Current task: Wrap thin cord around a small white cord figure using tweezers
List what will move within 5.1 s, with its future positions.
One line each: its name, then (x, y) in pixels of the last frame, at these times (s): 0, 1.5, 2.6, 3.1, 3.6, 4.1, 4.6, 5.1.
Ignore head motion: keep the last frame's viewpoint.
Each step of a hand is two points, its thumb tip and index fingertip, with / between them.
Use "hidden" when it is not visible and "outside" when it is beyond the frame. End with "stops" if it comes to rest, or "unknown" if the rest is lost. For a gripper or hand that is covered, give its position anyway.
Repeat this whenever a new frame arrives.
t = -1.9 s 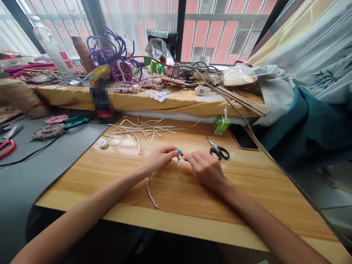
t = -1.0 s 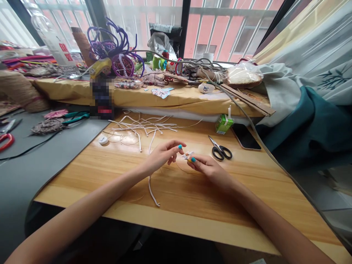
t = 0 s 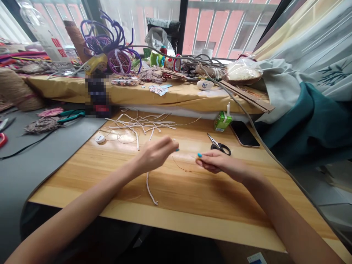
small white cord figure: (197, 158) (185, 150) (187, 152) (184, 165) stops
yellow tweezers: hidden (200, 150) (202, 149) (214, 154) (215, 151) (212, 156) (209, 157) (207, 158)
thin golden cord: (180, 166) (181, 164) (181, 165) (184, 168) (186, 171) hidden hidden hidden
long white cord: (147, 174) (147, 174) (147, 174) (147, 174) (147, 174) (147, 174) (149, 182) (150, 185)
left hand: (176, 153)/(181, 155) (183, 149)/(185, 151) (184, 154)/(183, 153) (183, 160)/(183, 155) (184, 164)/(182, 161) (178, 161)/(186, 166) (181, 164)/(186, 167) (182, 162)/(184, 166)
right hand: (193, 159)/(199, 169) (190, 153)/(185, 156) (190, 152)/(187, 154) (214, 138)/(204, 133) (198, 142)/(194, 156) (189, 156)/(189, 157) stops

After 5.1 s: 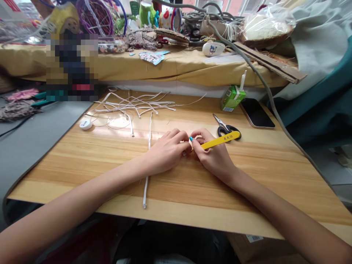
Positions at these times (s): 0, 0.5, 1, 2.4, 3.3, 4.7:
small white cord figure: (187, 150) (188, 148) (187, 143) (184, 136) (186, 136) (187, 147)
yellow tweezers: (217, 142) (227, 155) (223, 157) (217, 152) (219, 148) (215, 149)
thin golden cord: hidden hidden hidden (181, 151) (181, 158) (181, 155)
long white cord: (147, 177) (147, 168) (149, 170) (152, 171) (151, 172) (151, 169)
left hand: (185, 148)/(187, 152) (186, 149)/(187, 151) (185, 144)/(186, 148) (184, 134)/(188, 137) (182, 137)/(184, 136) (181, 141)/(183, 144)
right hand: (191, 141)/(191, 140) (195, 145)/(192, 143) (193, 143)/(193, 142) (192, 138)/(186, 143) (191, 138)/(185, 142) (193, 132)/(188, 134)

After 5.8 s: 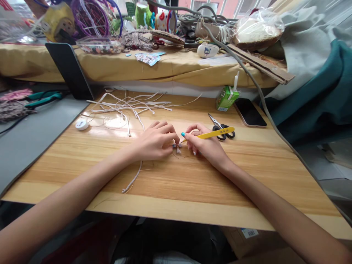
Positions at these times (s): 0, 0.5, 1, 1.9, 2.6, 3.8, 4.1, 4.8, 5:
small white cord figure: (178, 148) (180, 148) (181, 145) (180, 149) (179, 148) (178, 140) stops
yellow tweezers: (209, 135) (213, 134) (208, 133) (205, 132) (204, 138) (202, 158) (204, 157) (210, 146) (213, 145)
left hand: (172, 145)/(177, 145) (171, 145)/(176, 146) (171, 142)/(176, 145) (173, 139)/(177, 146) (173, 142)/(176, 145) (175, 138)/(175, 142) (174, 139)/(177, 143) (176, 134)/(178, 138) (175, 134)/(177, 138)
right hand: (185, 133)/(187, 134) (184, 132)/(187, 140) (182, 134)/(189, 137) (181, 135)/(189, 141) (184, 139)/(189, 143) (183, 139)/(186, 147) (184, 139)/(186, 148) (184, 134)/(190, 138) (186, 133)/(191, 138)

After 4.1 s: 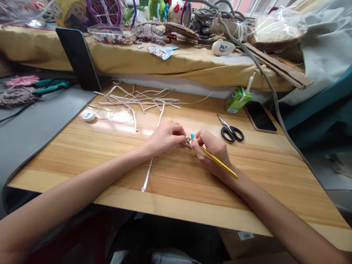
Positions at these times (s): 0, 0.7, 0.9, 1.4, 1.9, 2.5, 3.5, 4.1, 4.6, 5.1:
small white cord figure: (188, 141) (189, 140) (190, 140) (189, 140) (190, 140) (190, 131) (189, 131) stops
yellow tweezers: (215, 158) (222, 148) (225, 148) (216, 150) (219, 154) (226, 150) (224, 153) (220, 157) (224, 154) (226, 150)
left hand: (183, 138)/(185, 142) (185, 133)/(186, 137) (185, 132)/(186, 137) (185, 135)/(185, 140) (186, 134)/(185, 139) (192, 136)/(191, 141) (188, 134)/(187, 140) stops
right hand: (194, 138)/(196, 147) (195, 133)/(201, 138) (197, 132)/(203, 138) (192, 135)/(195, 134) (196, 136)/(198, 137) (195, 136)/(204, 129) (197, 138)/(197, 138) (193, 139)/(195, 142) (196, 137)/(202, 132) (198, 136)/(202, 134)

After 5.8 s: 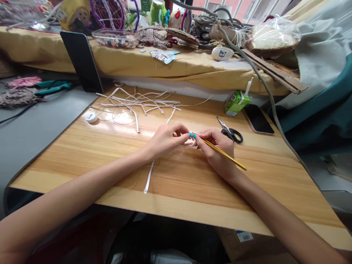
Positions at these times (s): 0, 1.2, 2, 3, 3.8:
small white cord figure: (192, 137) (190, 137) (186, 130) (188, 133) (191, 131)
yellow tweezers: (221, 152) (219, 153) (215, 151) (214, 155) (218, 156)
left hand: (191, 135)/(190, 137) (188, 135)/(189, 135) (184, 128)/(185, 128) (186, 130)/(186, 129) (185, 129)/(189, 130)

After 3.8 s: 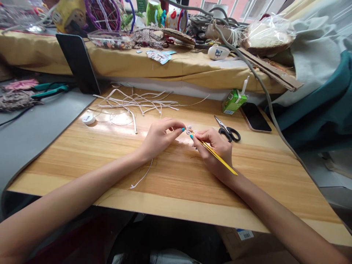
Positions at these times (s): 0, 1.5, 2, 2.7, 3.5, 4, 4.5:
small white cord figure: (189, 131) (186, 134) (188, 134) (187, 135) (186, 137) (184, 137) (186, 135)
left hand: (182, 129)/(187, 129) (179, 131)/(181, 129) (181, 133)/(183, 133) (182, 133)/(184, 135) (180, 136)/(179, 140) (178, 137)/(183, 135) (179, 134)/(180, 131)
right hand: (195, 138)/(196, 142) (193, 145)/(193, 148) stops

